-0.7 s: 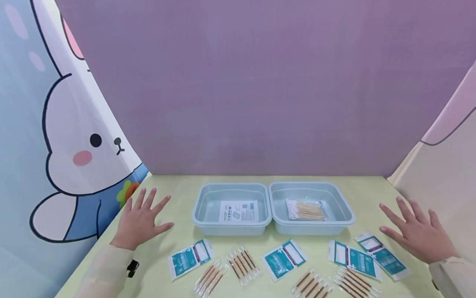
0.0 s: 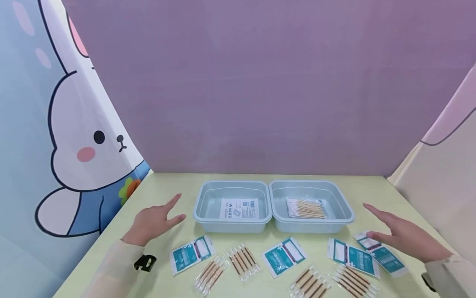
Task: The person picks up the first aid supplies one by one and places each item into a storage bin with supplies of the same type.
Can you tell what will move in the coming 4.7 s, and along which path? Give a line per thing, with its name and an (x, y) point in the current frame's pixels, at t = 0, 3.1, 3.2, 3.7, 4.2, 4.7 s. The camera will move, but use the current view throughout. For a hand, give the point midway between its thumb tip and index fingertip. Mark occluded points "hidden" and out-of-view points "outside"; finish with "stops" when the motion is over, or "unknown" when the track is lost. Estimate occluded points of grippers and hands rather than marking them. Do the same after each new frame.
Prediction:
teal and white bandage packet: (381, 253) hidden (378, 223) (336, 200) (291, 195) (270, 194)
left hand: (180, 207) (195, 207) stops

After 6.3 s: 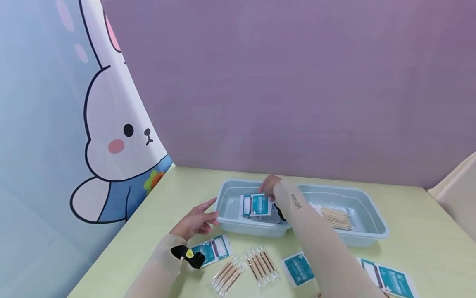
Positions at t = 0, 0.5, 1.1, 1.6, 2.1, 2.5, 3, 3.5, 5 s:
teal and white bandage packet: (388, 279) (388, 279) (388, 279) (388, 279) (388, 279) (388, 279) (400, 278) (398, 276) (392, 246)
right hand: (261, 195) (261, 190) (308, 223) (376, 249) (397, 263) (390, 270) (388, 274) (383, 274) (374, 236)

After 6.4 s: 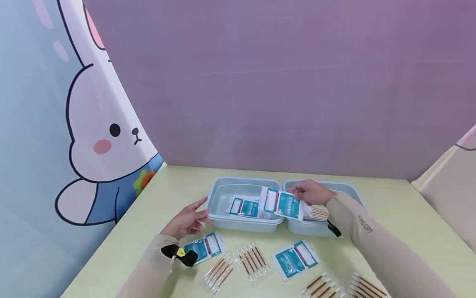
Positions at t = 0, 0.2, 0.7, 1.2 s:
teal and white bandage packet: (281, 204) (273, 200) (253, 192) (241, 192)
right hand: (290, 196) (281, 193) (260, 185) (249, 185)

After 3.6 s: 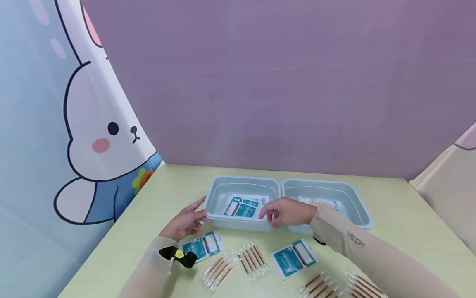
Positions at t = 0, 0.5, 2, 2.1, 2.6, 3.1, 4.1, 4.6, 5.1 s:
teal and white bandage packet: (294, 258) (294, 258) (300, 259) (302, 261) (295, 254) (287, 238) (268, 184) (250, 179) (249, 187)
right hand: (263, 225) (282, 240) (290, 251) (292, 252) (287, 242) (280, 226) (266, 174) (247, 168) (244, 177)

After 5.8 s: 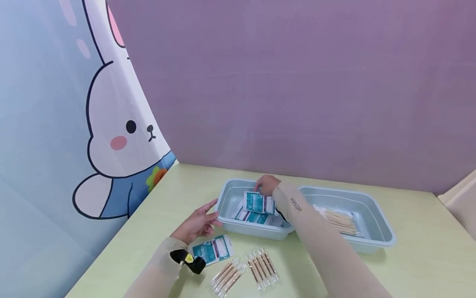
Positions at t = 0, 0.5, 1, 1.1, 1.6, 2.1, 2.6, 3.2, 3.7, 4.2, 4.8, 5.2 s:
teal and white bandage packet: (260, 203) (259, 212) stops
right hand: (257, 195) (257, 199) (270, 208) (276, 215) (319, 247) (328, 288) outside outside outside outside (214, 252) (211, 252)

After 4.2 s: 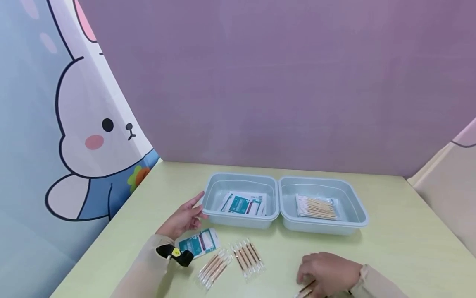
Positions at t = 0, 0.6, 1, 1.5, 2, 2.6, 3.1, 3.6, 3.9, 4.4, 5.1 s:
teal and white bandage packet: (199, 243) (199, 243) (195, 246) (196, 247) (205, 252) (212, 253) (223, 247) (233, 230) (240, 219) (246, 205) (247, 189)
right hand: (298, 290) (202, 246) (199, 246) (200, 248) (203, 245) (211, 245) (223, 239) (234, 223) (241, 212) (249, 200) (250, 183)

